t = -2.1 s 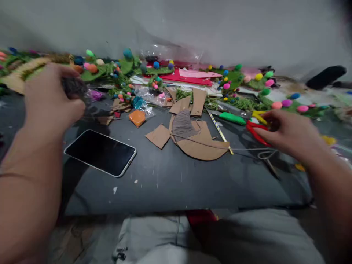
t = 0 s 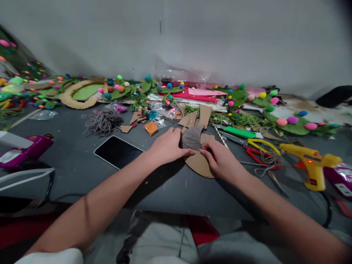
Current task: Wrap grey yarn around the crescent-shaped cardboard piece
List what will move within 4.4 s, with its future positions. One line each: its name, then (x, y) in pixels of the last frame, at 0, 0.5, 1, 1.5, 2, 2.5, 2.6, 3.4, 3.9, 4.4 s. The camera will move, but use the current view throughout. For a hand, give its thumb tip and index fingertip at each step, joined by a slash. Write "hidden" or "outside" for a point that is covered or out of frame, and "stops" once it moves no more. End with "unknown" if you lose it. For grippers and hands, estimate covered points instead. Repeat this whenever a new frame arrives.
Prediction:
crescent cardboard partly wrapped in grey yarn: (194, 152) (187, 144) (185, 137) (184, 133) (195, 144) (197, 148) (198, 148) (196, 144) (196, 141) (205, 175)
loose strand of grey yarn: (250, 164) (217, 155) (220, 158) (222, 160) (219, 159) (203, 152) (202, 150) (203, 150) (209, 151) (208, 153)
left hand: (195, 152)/(183, 138) (185, 141)/(180, 130) (187, 128)/(185, 122) (181, 124)/(179, 119) (193, 148)/(195, 131) (204, 159)/(203, 140) (205, 160)/(204, 142) (199, 142)/(193, 134) (196, 138)/(195, 127) (206, 171)/(212, 158)
right hand: (203, 150)/(204, 154) (222, 154)/(220, 159) unknown

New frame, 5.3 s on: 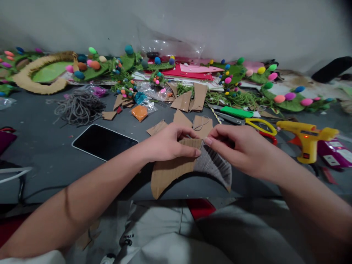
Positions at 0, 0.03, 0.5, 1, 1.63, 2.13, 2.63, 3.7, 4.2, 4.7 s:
crescent cardboard partly wrapped in grey yarn: (197, 158) (197, 156) (189, 127) (188, 123) (190, 122) (196, 156) (195, 156) (190, 121) (190, 119) (198, 151)
loose strand of grey yarn: (203, 140) (204, 139) (201, 143) (201, 138) (204, 138) (204, 129) (204, 134) (200, 141) (200, 140) (203, 129)
left hand: (204, 154)/(200, 143) (204, 151)/(200, 142) (192, 121)/(186, 115) (189, 118)/(184, 111) (190, 116)/(187, 111) (200, 149)/(206, 137) (201, 151)/(199, 141) (190, 114)/(183, 107) (187, 113)/(184, 104) (199, 146)/(197, 134)
right hand: (208, 144)/(212, 149) (208, 143)/(213, 149) (204, 147)/(205, 152) (202, 143)/(203, 151) (204, 141)/(204, 148) (208, 137)/(203, 137) (208, 134)/(208, 138) (200, 146)/(197, 152) (201, 146)/(199, 152) (204, 150)/(199, 145)

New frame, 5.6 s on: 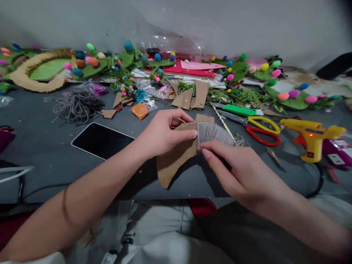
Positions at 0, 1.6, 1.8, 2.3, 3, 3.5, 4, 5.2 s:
crescent cardboard partly wrapped in grey yarn: (195, 139) (187, 122) (189, 127) (188, 130) (182, 111) (177, 95) (191, 124) (181, 105)
loose strand of grey yarn: (199, 145) hidden (192, 116) (192, 116) (186, 113) (187, 112) (196, 111) (187, 113)
left hand: (200, 134)/(195, 127) (184, 114)/(183, 109) (189, 121)/(190, 117) (188, 121)/(192, 118) (183, 106)/(183, 100) (171, 88)/(171, 84) (186, 113)/(188, 111) (178, 99)/(176, 97)

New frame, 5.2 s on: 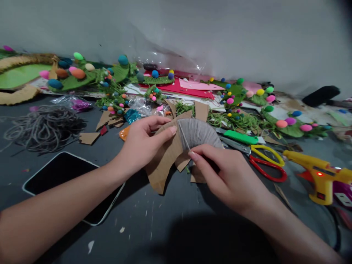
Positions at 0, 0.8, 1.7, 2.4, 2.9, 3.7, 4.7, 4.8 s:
crescent cardboard partly wrapped in grey yarn: (181, 137) (177, 128) (192, 163) (191, 170) (180, 136) (193, 167) (181, 144) (180, 140)
loose strand of grey yarn: (189, 149) (186, 146) hidden (196, 150) (186, 151) hidden (188, 156) (185, 154)
left hand: (178, 131)/(176, 125) (174, 121)/(170, 118) (188, 149)/(188, 145) (194, 158)/(191, 155) (178, 129)/(174, 125) (191, 153)/(191, 148) (182, 135)/(177, 130) (180, 133)/(175, 127)
right hand: (194, 157)/(189, 162) (192, 149)/(187, 157) unknown

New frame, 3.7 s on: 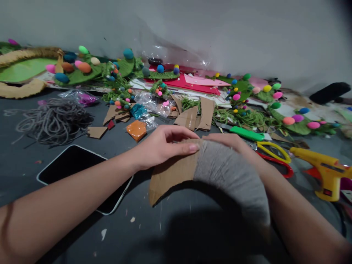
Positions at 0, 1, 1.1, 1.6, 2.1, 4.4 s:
crescent cardboard partly wrapped in grey yarn: (202, 161) (189, 139) (189, 134) (183, 124) (201, 159) (199, 163)
loose strand of grey yarn: hidden (197, 150) (193, 149) (194, 145) hidden (203, 143)
left hand: (200, 147)/(199, 143) (191, 129)/(185, 125) (189, 127)/(182, 122) (180, 115)/(174, 116) (201, 147)/(199, 142) (202, 152)/(199, 146)

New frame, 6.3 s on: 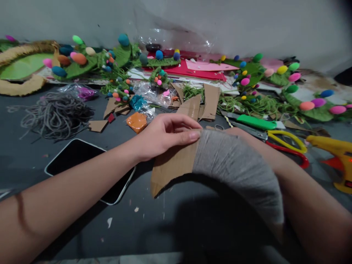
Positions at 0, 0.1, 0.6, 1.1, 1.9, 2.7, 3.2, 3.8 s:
crescent cardboard partly wrapped in grey yarn: (205, 153) (203, 169) (202, 170) (202, 168) (202, 166) (194, 132) (193, 119) (202, 123)
loose strand of grey yarn: (217, 128) (207, 146) (207, 147) (207, 143) (209, 141) (197, 141) (197, 135) (204, 134)
left hand: (202, 136)/(200, 132) (206, 153)/(208, 149) (208, 158)/(208, 153) (208, 155)/(206, 151) (208, 153)/(208, 152) (196, 122)/(194, 121) (187, 107)/(184, 105) (199, 124)/(201, 117)
right hand: (206, 152)/(204, 156) (208, 152)/(205, 157) (206, 147)/(217, 154) (206, 145)/(217, 152) (210, 140)/(217, 147) (201, 147)/(203, 156) (197, 142)/(202, 151) (205, 141)/(203, 141)

